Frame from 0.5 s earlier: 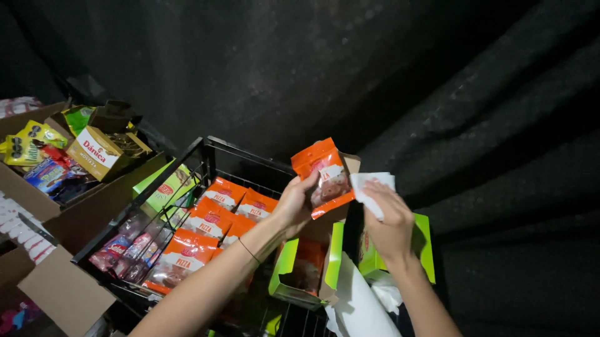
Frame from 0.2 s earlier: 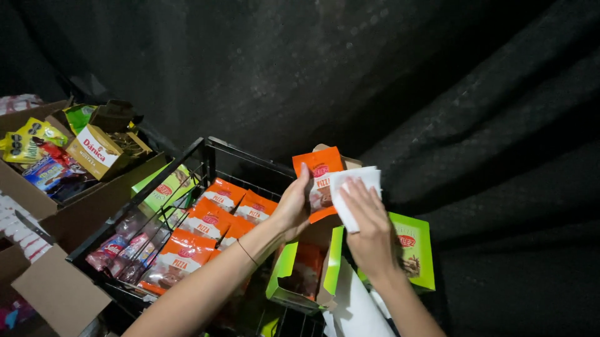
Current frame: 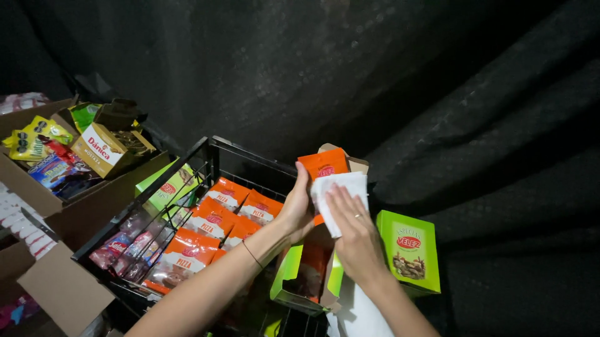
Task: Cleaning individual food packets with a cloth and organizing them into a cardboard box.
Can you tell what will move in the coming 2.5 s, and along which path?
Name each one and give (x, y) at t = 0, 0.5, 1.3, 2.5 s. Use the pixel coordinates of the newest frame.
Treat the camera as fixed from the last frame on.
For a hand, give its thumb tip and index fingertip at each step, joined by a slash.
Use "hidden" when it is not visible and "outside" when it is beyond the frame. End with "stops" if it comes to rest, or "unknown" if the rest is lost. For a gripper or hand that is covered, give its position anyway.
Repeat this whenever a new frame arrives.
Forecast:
orange pizza seasoning packet: (324, 174) (328, 191) (331, 219) (323, 196)
folded white cloth: (339, 194) (357, 189) (357, 190) (351, 194)
left hand: (301, 162)/(335, 177) (310, 156)/(339, 168) (331, 177)/(344, 190) (315, 159)/(335, 168)
right hand: (349, 230)/(326, 194) (360, 217)/(342, 185) (358, 219)/(337, 186) (354, 222)/(332, 190)

